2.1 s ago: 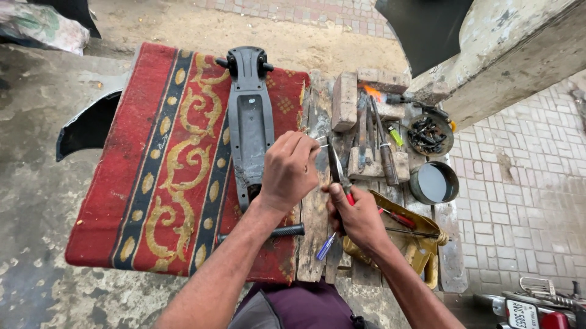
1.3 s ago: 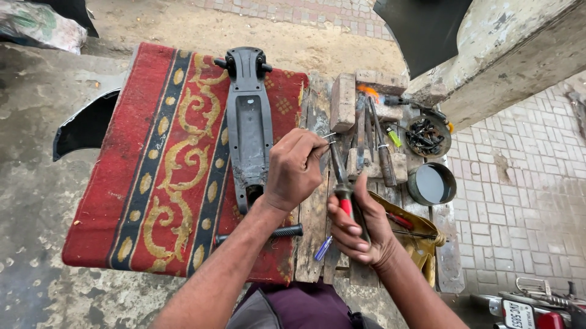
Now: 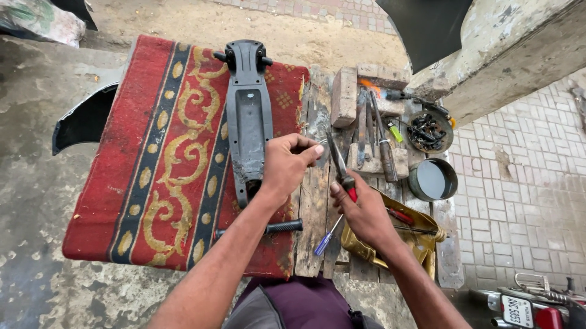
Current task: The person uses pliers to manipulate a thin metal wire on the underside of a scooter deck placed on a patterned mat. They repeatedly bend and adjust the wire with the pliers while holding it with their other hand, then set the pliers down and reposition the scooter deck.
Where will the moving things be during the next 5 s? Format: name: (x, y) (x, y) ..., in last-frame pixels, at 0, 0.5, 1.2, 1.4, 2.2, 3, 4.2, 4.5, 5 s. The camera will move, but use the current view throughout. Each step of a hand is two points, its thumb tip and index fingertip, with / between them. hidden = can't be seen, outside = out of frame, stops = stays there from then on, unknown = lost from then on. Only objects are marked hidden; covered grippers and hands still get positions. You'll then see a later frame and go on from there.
red-handled long-nose pliers: (346, 180) (347, 181) (396, 152) (399, 128) (389, 106) (387, 125) (349, 151) (340, 155) (339, 197)
thin metal wire: (316, 146) (310, 185) (348, 134) (355, 123) (358, 128) (351, 145) (318, 168) (307, 158) (280, 178)
left hand: (320, 145)/(320, 145) (328, 153)/(329, 150) (347, 113)/(353, 105) (355, 103)/(360, 97) (357, 121)/(361, 113) (346, 121)/(349, 112) (321, 145)/(323, 135) (303, 141)/(306, 133) (265, 119)/(268, 109)
right hand: (333, 187)/(339, 179) (335, 186)/(341, 175) (394, 167)/(394, 156) (402, 140)/(397, 134) (395, 121)/(393, 113) (380, 130)/(378, 136) (319, 161)/(335, 158) (319, 164)/(327, 162) (323, 209)/(319, 202)

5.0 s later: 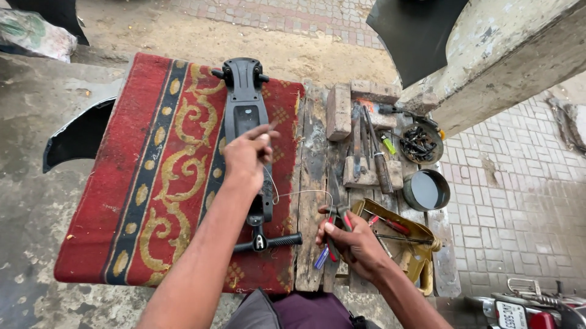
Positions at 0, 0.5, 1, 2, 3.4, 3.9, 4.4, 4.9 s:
red-handled long-nose pliers: (341, 212) (350, 197) (339, 204) (347, 205) (355, 193) (349, 191) (351, 192) (349, 186)
thin metal wire: (282, 195) (286, 216) (290, 217) (302, 218) (313, 197) (332, 158) (314, 198) (324, 197)
left hand: (266, 136)/(268, 126) (314, 166)/(314, 163) (320, 170)/(321, 166) (323, 174)/(325, 169) (329, 152)/(328, 157) (329, 151)/(333, 160) (324, 158)/(327, 161) (340, 166)/(341, 166)
right hand: (326, 224)/(321, 218) (342, 206)/(346, 186) (331, 212)/(336, 189) (339, 213)/(344, 192) (342, 205)/(337, 189) (336, 198)/(344, 177) (341, 199)/(343, 184) (338, 193)/(340, 173)

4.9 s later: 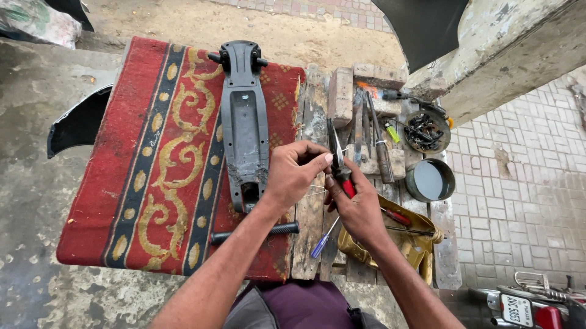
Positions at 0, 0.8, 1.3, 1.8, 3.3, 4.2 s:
red-handled long-nose pliers: (342, 174) (333, 180) (334, 182) (340, 171) (345, 169) (335, 171)
thin metal wire: (313, 185) (297, 200) (296, 174) (319, 146) (322, 129) (317, 127)
left hand: (330, 153)/(332, 153) (322, 171)/(337, 160) (316, 150)/(325, 136) (316, 145)/(327, 142) (317, 131)/(318, 132) (314, 129)/(315, 128)
right hand: (330, 181)/(333, 161) (315, 188)/(327, 202) (320, 189)/(320, 203) (323, 176)/(335, 195) (329, 177)/(341, 155) (326, 176)/(309, 176)

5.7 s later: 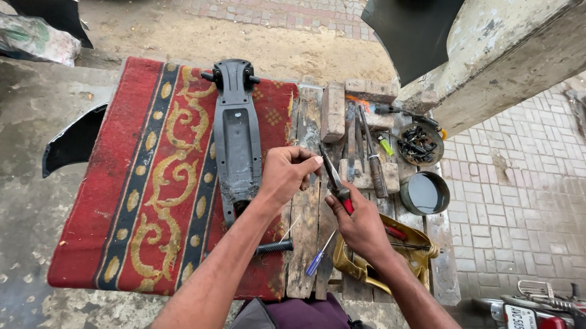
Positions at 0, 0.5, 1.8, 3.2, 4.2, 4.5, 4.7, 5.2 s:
red-handled long-nose pliers: (341, 192) (364, 182) (385, 137) (345, 178) (343, 181) (335, 198) (336, 198) (338, 203)
thin metal wire: (290, 227) (340, 158) (345, 132) (288, 220) (274, 225) (279, 220) (281, 219) (288, 205)
left hand: (320, 161)/(321, 161) (343, 157)/(345, 158) (345, 134)/(348, 117) (320, 203)/(319, 205) (308, 167)/(309, 173) (308, 163)/(310, 164) (311, 165)/(314, 165) (314, 169)/(313, 171)
right hand: (332, 196)/(333, 183) (356, 189)/(357, 175) (383, 147)/(384, 142) (325, 193)/(330, 186) (332, 193)/(331, 197) (326, 207)/(324, 203) (328, 211)/(329, 196) (330, 211)/(328, 216)

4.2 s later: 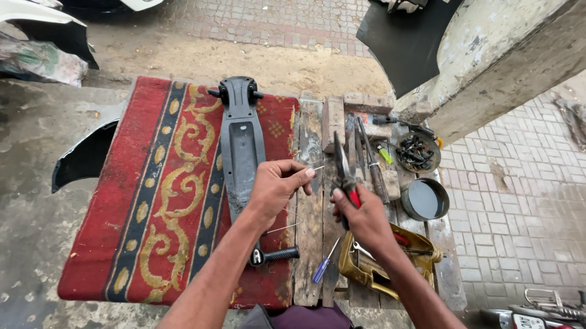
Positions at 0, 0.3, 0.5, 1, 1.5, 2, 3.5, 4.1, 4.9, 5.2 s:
red-handled long-nose pliers: (347, 184) (341, 200) (341, 201) (343, 205) (344, 215) (348, 196) (341, 197) (334, 194) (328, 200) (325, 198)
thin metal wire: (284, 225) (288, 220) (291, 219) (297, 206) (298, 201) (318, 164) (259, 150) (267, 169) (308, 197) (304, 191)
left hand: (315, 170)/(316, 175) (314, 166)/(316, 167) (318, 168)/(320, 168) (321, 171)/(320, 173) (323, 177)/(317, 180) (318, 164)/(320, 165) (317, 173)/(321, 172) (319, 182)/(323, 188) (313, 193)/(325, 174) (311, 189)/(323, 171)
right hand: (337, 195)/(336, 199) (332, 208)/(330, 206) (334, 212)/(334, 199) (336, 212)/(335, 218) (362, 204)/(342, 233) (341, 216)/(341, 198) (327, 204)/(334, 193) (322, 201)/(329, 183) (312, 209)/(326, 221) (316, 208)/(316, 203)

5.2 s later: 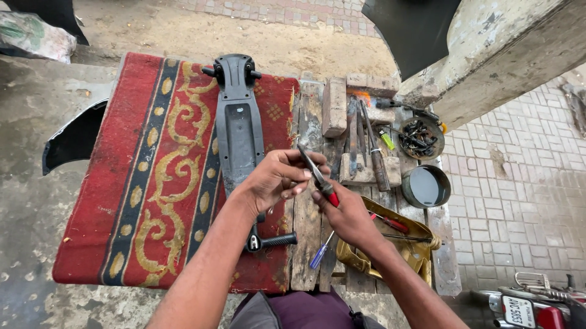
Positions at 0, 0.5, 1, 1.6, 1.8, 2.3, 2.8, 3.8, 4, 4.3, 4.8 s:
red-handled long-nose pliers: (324, 186) (336, 183) (340, 188) (337, 192) (339, 185) (340, 189) (337, 193) (345, 184) (351, 184) (371, 178) (387, 133)
thin metal wire: (302, 180) (313, 156) (301, 165) (309, 153) (251, 162) (258, 181) (316, 151) (323, 141) (329, 141) (320, 152) (324, 153)
left hand: (309, 178)/(322, 159) (306, 163)/(309, 146) (295, 158)/(311, 155) (310, 154)/(311, 150) (305, 151)/(306, 150) (314, 151)/(312, 155) (321, 149)/(318, 155) (325, 153)/(326, 153) (331, 154)/(331, 152) (328, 156)/(325, 140) (329, 154)/(313, 133)
right hand: (314, 198)/(314, 191) (320, 193)/(336, 205) (333, 186)/(320, 202) (337, 191)/(311, 197) (327, 194)/(325, 194) (323, 194)/(329, 208) (360, 180)/(332, 209) (326, 195)/(342, 179) (333, 195)/(343, 189) (358, 185)/(365, 184) (391, 148)/(390, 140)

